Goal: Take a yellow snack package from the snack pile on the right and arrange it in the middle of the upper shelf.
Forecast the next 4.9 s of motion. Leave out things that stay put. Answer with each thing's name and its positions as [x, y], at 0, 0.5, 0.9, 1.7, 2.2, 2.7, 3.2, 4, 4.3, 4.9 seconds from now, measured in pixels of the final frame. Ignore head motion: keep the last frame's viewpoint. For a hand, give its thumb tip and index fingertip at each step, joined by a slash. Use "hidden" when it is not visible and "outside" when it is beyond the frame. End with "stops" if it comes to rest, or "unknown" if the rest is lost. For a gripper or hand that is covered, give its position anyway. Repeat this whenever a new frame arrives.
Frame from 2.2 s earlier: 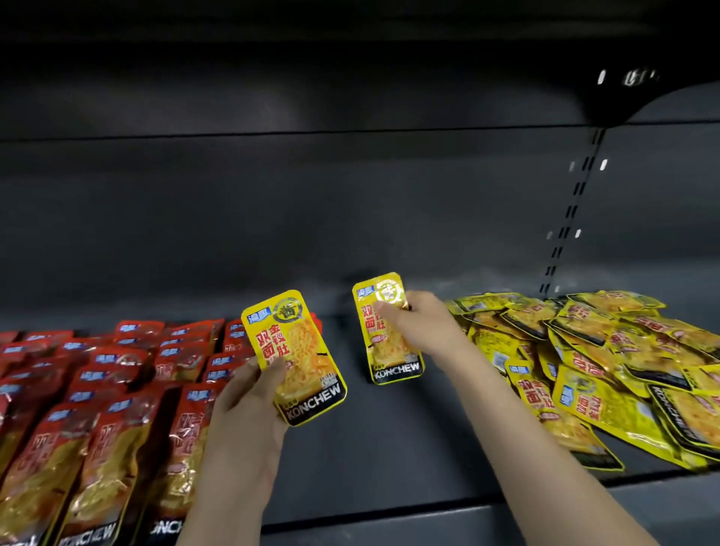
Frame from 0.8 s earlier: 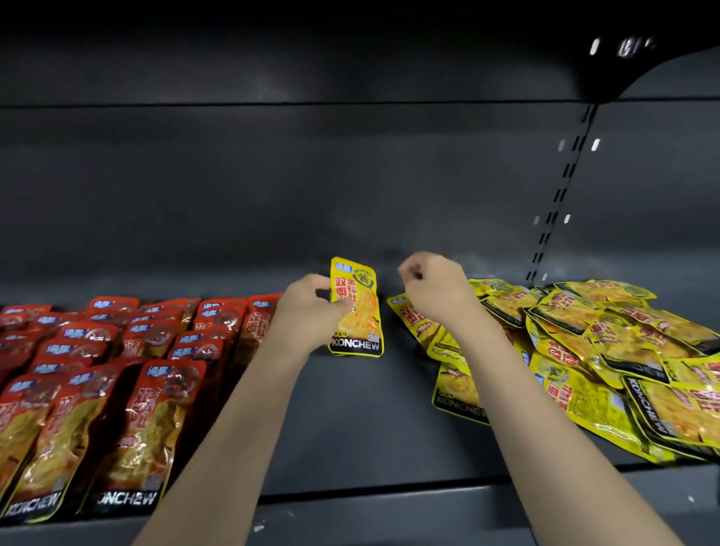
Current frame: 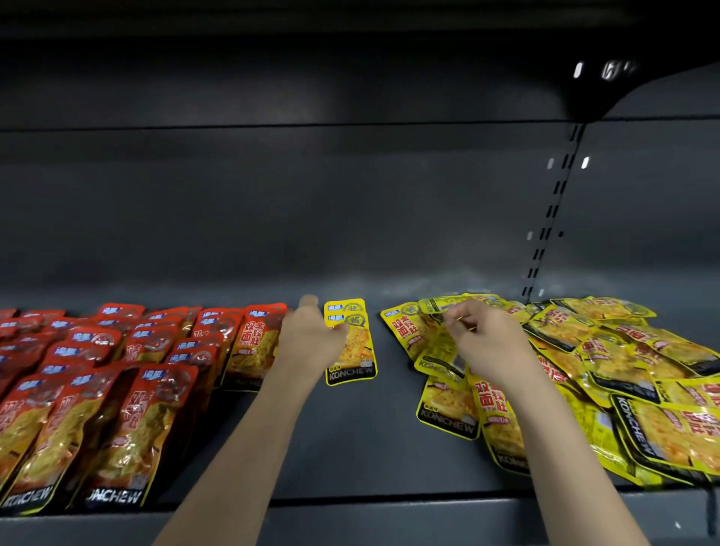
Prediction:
yellow snack packet: [407, 329] [417, 335] [420, 317] [370, 316] [364, 346] [317, 346] [293, 348] [350, 329] [355, 347] [352, 351]
yellow snack packet: hidden hidden hidden [480, 321] [459, 261] [431, 268] [426, 306] [409, 349] [410, 364] [402, 377]
left hand: [345, 321]/[327, 314] [438, 333]/[405, 298] [424, 333]/[410, 261] [362, 306]/[367, 291] [355, 325]/[365, 315] [300, 333]/[329, 328] [283, 330]/[307, 333] [341, 297]/[343, 299] [338, 315]/[340, 323] [339, 327]/[327, 328]
right hand: [452, 318]/[441, 319] [488, 339]/[478, 335] [495, 341]/[484, 338] [486, 308]/[467, 292] [470, 280]/[480, 285] [432, 295]/[451, 268] [438, 323]/[451, 291] [410, 302]/[418, 309] [408, 320]/[413, 322] [395, 334]/[408, 342]

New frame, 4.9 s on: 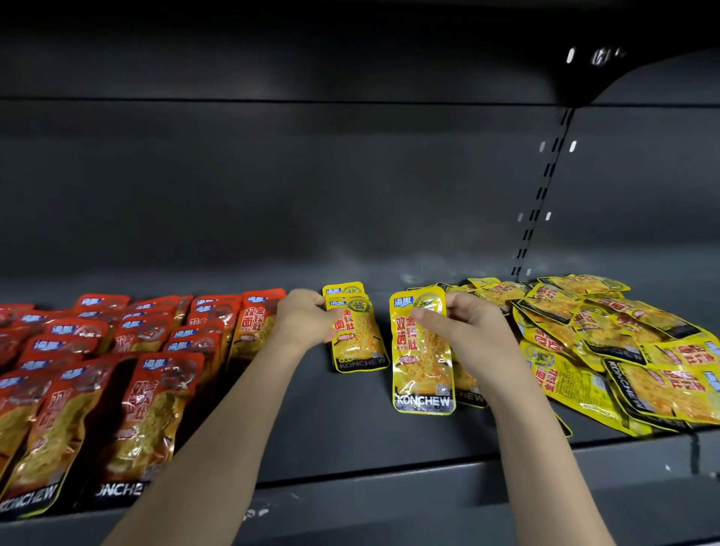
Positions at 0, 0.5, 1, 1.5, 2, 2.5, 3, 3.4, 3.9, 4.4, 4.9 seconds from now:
yellow snack packet: [357, 333] [350, 308] stops
yellow snack packet: [422, 350] [376, 342] [360, 357] [358, 358] [368, 360] stops
yellow snack packet: hidden hidden hidden hidden [444, 296] [460, 302] [451, 253] [475, 267] [407, 260] [358, 286] [322, 305]
yellow snack packet: [456, 330] [456, 330] [456, 330] [456, 330] [456, 330] [456, 330] [456, 330] [456, 330] [442, 325] [453, 255] [421, 283]
left hand: [342, 310]/[332, 310] [306, 287]/[303, 286] [289, 311]/[293, 317] [300, 306]/[312, 312] [422, 266]/[420, 280] [464, 300]/[422, 290] [415, 248]/[415, 244] [434, 323]/[385, 283] [366, 299]/[365, 296] [379, 304]/[375, 287] [294, 280]/[311, 280]
right hand: [407, 311]/[418, 320] [380, 297]/[383, 312] [351, 318]/[361, 318] [369, 308]/[385, 300] [486, 299]/[484, 298] [561, 313]/[560, 309] [532, 282]/[519, 279] [469, 292]/[479, 297] [418, 321]/[447, 304] [443, 273]/[453, 274] [417, 278]/[436, 254]

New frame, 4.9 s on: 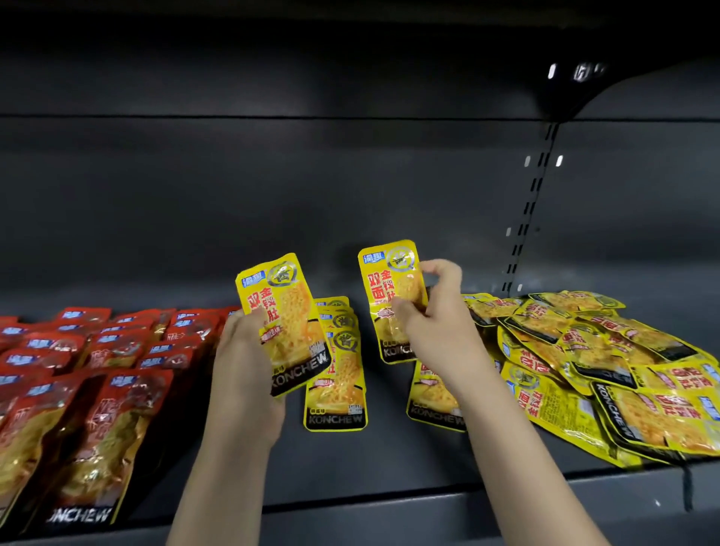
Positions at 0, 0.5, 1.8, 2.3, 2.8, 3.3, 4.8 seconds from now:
yellow snack packet: [283, 324] [240, 332] [332, 423] [350, 423] stops
yellow snack packet: [395, 301] [335, 388] [337, 350] stops
yellow snack packet: [434, 396] [434, 396] [434, 396] [434, 396] [434, 396] [438, 387] [387, 333]
left hand: [264, 296]/[283, 296] [229, 313]/[240, 324] [318, 392]/[312, 398] [323, 379]/[292, 374] [433, 304]/[413, 284] [454, 383]/[442, 321] [396, 326]/[358, 307]
right hand: [394, 295]/[413, 270] [337, 371]/[352, 373] [400, 337]/[401, 346] [413, 339]/[413, 344] [474, 336]/[467, 341] [530, 338]/[519, 334] [458, 379]/[467, 363]

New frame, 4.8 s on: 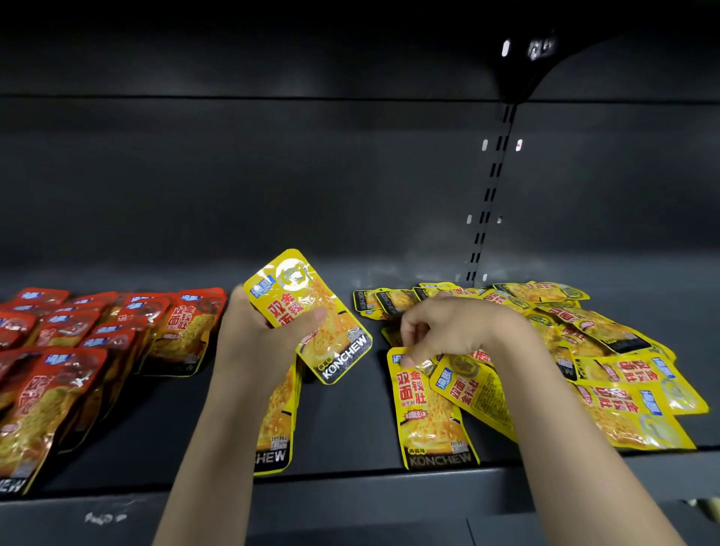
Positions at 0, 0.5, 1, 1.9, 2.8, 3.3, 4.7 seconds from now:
yellow snack packet: [307, 316] [243, 293] [185, 289] [166, 306] [331, 305] [335, 316] [330, 315]
yellow snack packet: [428, 410] [379, 316] [344, 310] [338, 312] hidden hidden hidden
yellow snack packet: [370, 303] [370, 303] [370, 303] [370, 303] [370, 303] [370, 303] [389, 261]
left hand: [328, 311]/[294, 291] [250, 270]/[241, 291] [171, 280]/[166, 297] [170, 293]/[161, 314] [330, 288]/[326, 282] [319, 296]/[317, 289] [384, 265]/[373, 242]
right hand: [397, 366]/[406, 350] [375, 261]/[368, 275] [343, 277]/[322, 270] [346, 284]/[345, 269] [409, 289]/[409, 294] [451, 296]/[449, 299] [453, 294]/[448, 295]

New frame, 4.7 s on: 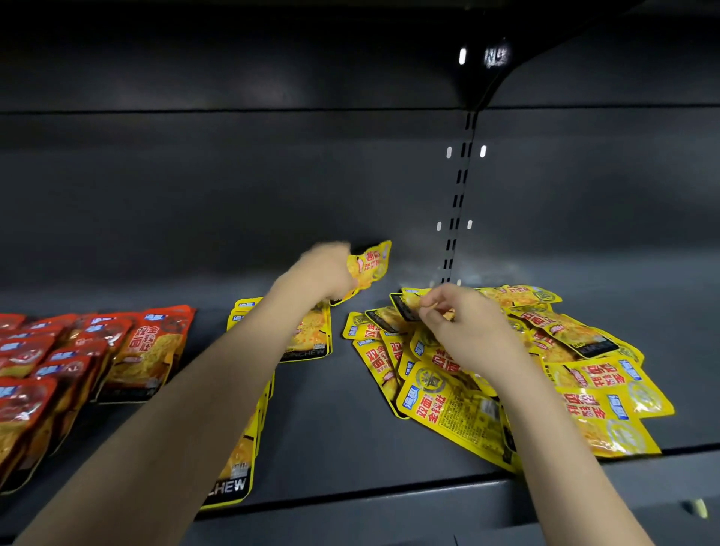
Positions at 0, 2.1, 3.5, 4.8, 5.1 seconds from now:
yellow snack packet: [360, 271] [179, 310] [224, 329] [308, 356] [300, 351]
yellow snack packet: [389, 320] [315, 300] [317, 347] hidden hidden
left hand: [355, 275]/[344, 252] [149, 303]/[161, 306] [199, 333]/[199, 333] [318, 331]/[294, 313] [383, 349]/[367, 327]
right hand: [422, 304]/[417, 305] [295, 276]/[309, 274] [296, 311]/[326, 310] [461, 327]/[457, 328] [508, 335]/[506, 336]

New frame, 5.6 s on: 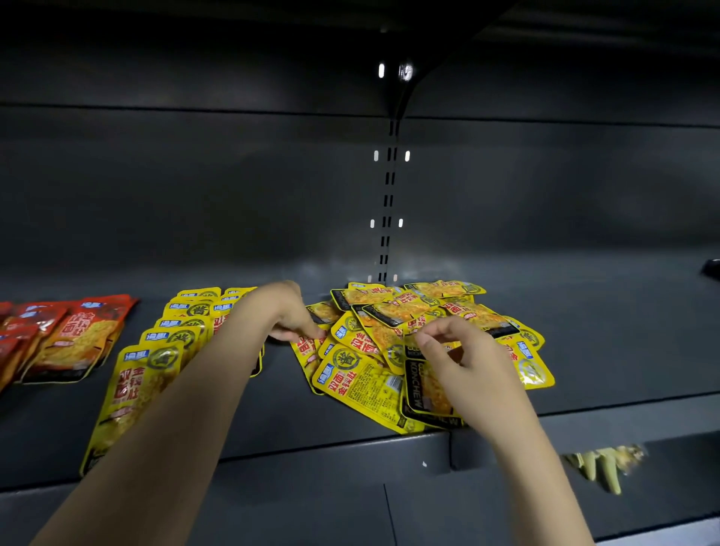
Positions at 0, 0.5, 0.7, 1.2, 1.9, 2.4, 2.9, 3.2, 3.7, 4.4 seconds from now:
yellow snack packet: [307, 356] [296, 343] [280, 320] [266, 336] [282, 347] [215, 315] [108, 295] [73, 297] [132, 309] [230, 375]
yellow snack packet: [397, 311] [397, 311] [397, 311] [391, 315] [384, 294] [322, 290] [235, 323] [220, 353] [228, 356] [226, 314]
left hand: [325, 336]/[304, 317] [304, 313]/[283, 308] [291, 280]/[271, 286] [243, 304]/[240, 319] [285, 337]/[283, 339] [210, 309]/[216, 314] [102, 284]/[98, 319] [73, 286]/[46, 322] [123, 294]/[119, 326] [234, 354]/[209, 358]
right hand: [418, 332]/[415, 337] [411, 311]/[408, 319] [398, 287]/[398, 296] [371, 314]/[412, 284] [381, 305]/[397, 253] [320, 297]/[338, 245] [225, 313]/[226, 295] [225, 338]/[229, 325] [222, 342]/[240, 331] [302, 311]/[300, 313]

